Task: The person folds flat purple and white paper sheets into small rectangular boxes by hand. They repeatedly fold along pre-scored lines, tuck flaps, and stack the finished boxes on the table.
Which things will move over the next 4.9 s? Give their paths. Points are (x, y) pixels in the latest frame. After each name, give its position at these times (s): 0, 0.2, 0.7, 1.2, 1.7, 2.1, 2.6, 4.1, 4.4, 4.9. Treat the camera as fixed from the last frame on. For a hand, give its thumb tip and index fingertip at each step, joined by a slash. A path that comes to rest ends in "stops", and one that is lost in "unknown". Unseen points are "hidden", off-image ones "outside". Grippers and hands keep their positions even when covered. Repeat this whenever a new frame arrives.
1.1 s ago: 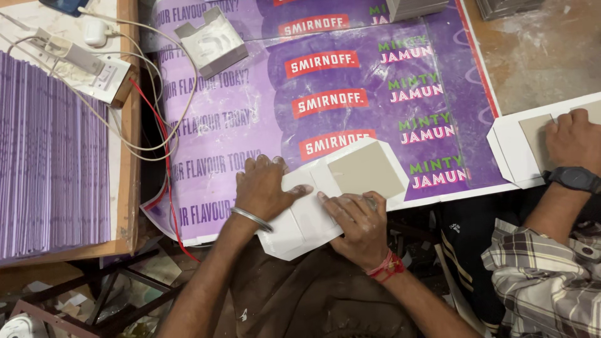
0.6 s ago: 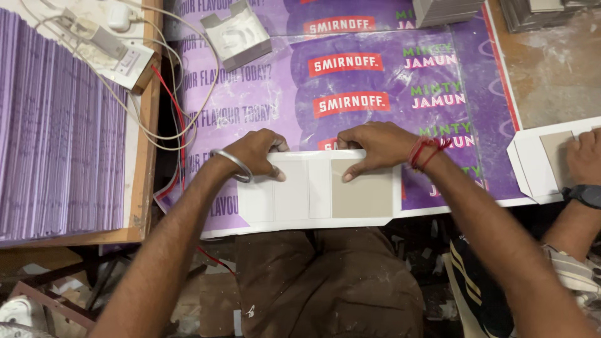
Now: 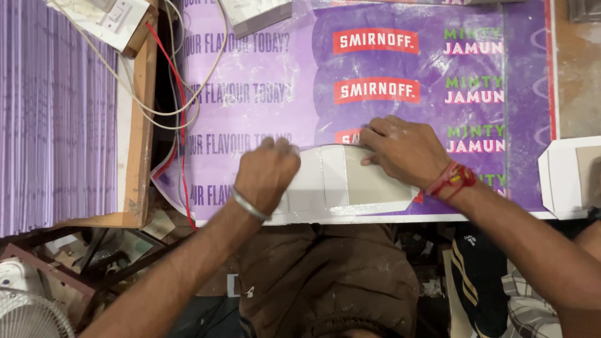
purple-edged white box sheet with cardboard panels: (331, 183) (332, 185) (327, 187) (330, 193) (334, 189) (363, 158) (332, 170) (334, 194) stops
left hand: (285, 164)/(287, 154) (280, 182)/(282, 155) (352, 194)/(321, 147) (348, 211)/(308, 168) (295, 209)/(250, 184) (308, 202)/(302, 177) (290, 160)/(292, 139) (295, 162)/(274, 123) (290, 161)/(273, 105) (279, 157)/(296, 98)
right hand: (362, 163)/(366, 144) (362, 163)/(364, 148) (374, 160)/(357, 151) (362, 175)/(358, 160) (332, 181)/(332, 149) (397, 155)/(413, 113) (352, 169)/(350, 139) (346, 149)/(351, 140) (335, 141)/(349, 121) (335, 142)/(349, 121)

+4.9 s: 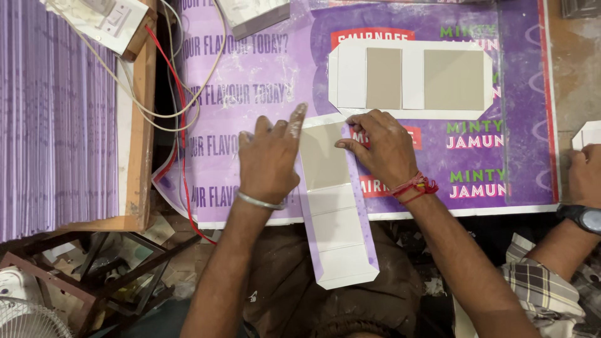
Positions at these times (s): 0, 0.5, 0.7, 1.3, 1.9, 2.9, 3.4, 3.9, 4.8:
purple-edged white box sheet with cardboard panels: (335, 200) (346, 224) (346, 232) (344, 239) (352, 238) (334, 235) (327, 234) (326, 218) (317, 204)
left hand: (281, 162)/(299, 103) (299, 182)/(284, 139) (315, 191)/(270, 144) (330, 191)/(276, 150) (327, 183)/(299, 137) (321, 197)/(299, 155) (312, 251)/(296, 212) (340, 185)/(353, 167) (283, 162)/(242, 118)
right hand: (338, 146)/(352, 125) (337, 160)/(349, 135) (328, 171)/(342, 142) (335, 186)/(372, 144) (335, 184)/(373, 143) (339, 173)/(338, 160) (349, 168)/(355, 151) (370, 272)/(378, 253) (330, 144)/(336, 131)

